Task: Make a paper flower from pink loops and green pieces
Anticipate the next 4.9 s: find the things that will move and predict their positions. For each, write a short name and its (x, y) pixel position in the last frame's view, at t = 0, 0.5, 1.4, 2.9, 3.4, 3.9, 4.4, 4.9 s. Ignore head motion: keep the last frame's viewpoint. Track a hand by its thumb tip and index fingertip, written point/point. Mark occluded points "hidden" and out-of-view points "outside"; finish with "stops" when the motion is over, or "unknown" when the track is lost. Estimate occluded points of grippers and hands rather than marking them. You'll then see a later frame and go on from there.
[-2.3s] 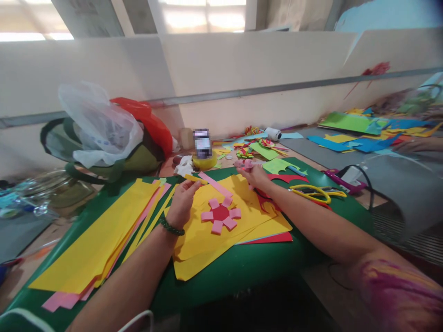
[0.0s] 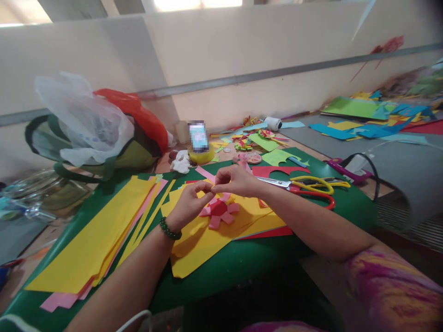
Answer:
left hand: (217, 191)/(214, 197) (218, 192)/(217, 197) (220, 191)/(215, 197) (215, 186)/(217, 186) (220, 189)/(218, 191) (219, 191)/(215, 192) (218, 189)/(217, 187) (221, 188)/(213, 190)
right hand: (211, 189)/(217, 189) (208, 188)/(215, 188) (211, 183)/(218, 186) (215, 180)/(218, 174) (214, 180)/(217, 175) (214, 181)/(216, 176) (215, 181)/(215, 171) (217, 190)/(203, 171)

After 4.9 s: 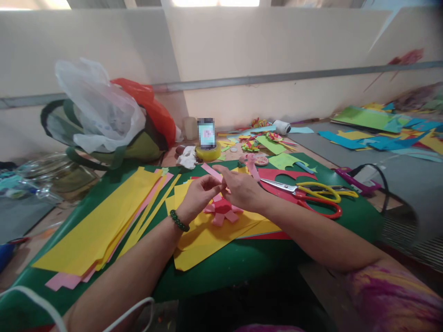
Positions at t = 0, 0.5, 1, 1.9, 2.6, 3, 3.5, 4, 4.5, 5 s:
small yellow paper strip: (223, 186) (218, 186) (218, 184) (218, 184) (219, 194) stops
left hand: (229, 186)/(220, 187) (221, 185)/(218, 184) (220, 186)/(219, 180) (221, 185)/(216, 172) (215, 198)/(220, 198) (212, 198)/(219, 200) (216, 204)/(218, 205) (216, 203)/(216, 207) (216, 204)/(216, 205) (215, 204)/(223, 202)
right hand: (223, 188)/(210, 168) (223, 189)/(215, 177) (226, 190)/(214, 178) (219, 190)/(215, 177) (223, 192)/(222, 192) (221, 194)/(222, 191) (226, 191)/(223, 189) (226, 191)/(222, 191) (222, 194)/(219, 190) (224, 191)/(219, 189)

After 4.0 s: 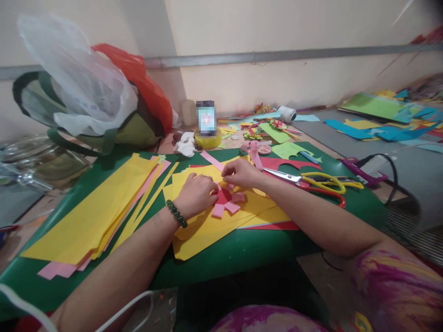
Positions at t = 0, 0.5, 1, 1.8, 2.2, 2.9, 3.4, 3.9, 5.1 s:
small yellow paper strip: (219, 184) (219, 184) (221, 184) (223, 180) (220, 177) (217, 176) (210, 174) (201, 171) (189, 174)
pink paper flower with red center: (223, 196) (223, 196) (223, 197) (222, 197) (222, 197) (229, 192) (230, 203) stops
left hand: (216, 193)/(216, 196) (216, 194)/(216, 195) (215, 194)/(223, 192) (209, 195)/(224, 189) (207, 195)/(216, 190) (204, 194)/(213, 191) (207, 183)/(210, 178) (204, 170)/(203, 173) (184, 181)/(187, 181)
right hand: (227, 180)/(223, 180) (222, 183)/(219, 179) (224, 181)/(219, 179) (222, 180)/(219, 178) (223, 181)/(219, 177) (223, 172)/(222, 170) (227, 175)/(229, 178) (232, 176)/(235, 180) (238, 171)/(251, 176)

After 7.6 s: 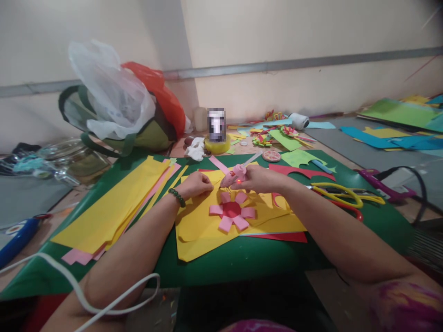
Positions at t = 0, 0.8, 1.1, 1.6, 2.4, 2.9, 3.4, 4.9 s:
pink glue gun: (235, 175) (234, 175) (235, 174) (235, 174) (255, 147) (259, 154) stops
small yellow paper strip: (216, 188) (216, 188) (216, 187) (216, 187) (209, 177) (203, 158) (220, 174) (226, 171)
left hand: (212, 190)/(209, 192) (213, 190)/(209, 193) (213, 190)/(209, 193) (214, 190)/(209, 192) (215, 184)/(206, 183) (206, 163)/(199, 160) (225, 171)/(214, 172) (232, 180)/(228, 181)
right hand: (230, 188)/(236, 188) (229, 187)/(233, 187) (230, 186)/(232, 187) (229, 186)/(230, 186) (246, 154)/(248, 160) (260, 169)/(272, 172) (221, 181)/(216, 182) (221, 173)/(222, 168)

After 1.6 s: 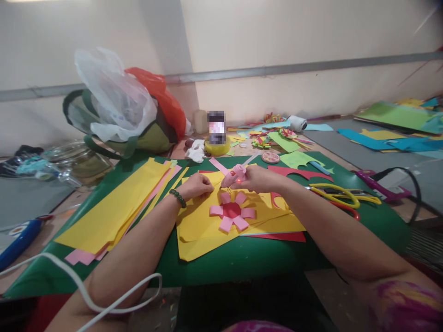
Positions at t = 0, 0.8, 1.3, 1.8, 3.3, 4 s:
pink glue gun: (235, 175) (255, 149) (259, 155) stops
small yellow paper strip: (216, 188) (210, 178) (203, 160) (220, 175) (226, 172) (227, 173)
left hand: (214, 192)/(210, 193) (215, 185)/(207, 184) (207, 164)/(200, 161) (225, 172)/(215, 173) (232, 181)/(228, 182) (231, 183)/(224, 182)
right hand: (230, 187)/(230, 187) (246, 156)/(248, 161) (259, 170)/(271, 174) (221, 182)/(216, 183) (222, 174)/(223, 170) (222, 177)/(225, 169)

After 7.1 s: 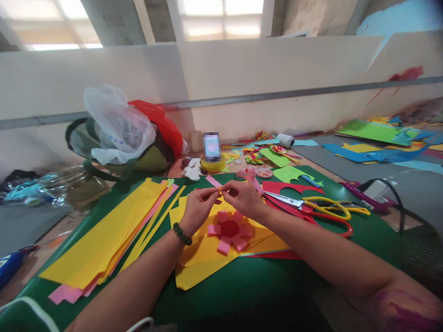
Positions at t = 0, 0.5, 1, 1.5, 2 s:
small yellow paper strip: (220, 192) (225, 194) (222, 201) stops
left hand: (224, 193)/(225, 192) (226, 197)/(224, 199) (223, 207)/(221, 202) (228, 205)/(227, 197) (226, 198)/(221, 199)
right hand: (223, 193)/(220, 195) (226, 192)/(224, 183) (226, 201)/(218, 185) (226, 199)/(218, 181) (222, 195)/(220, 179)

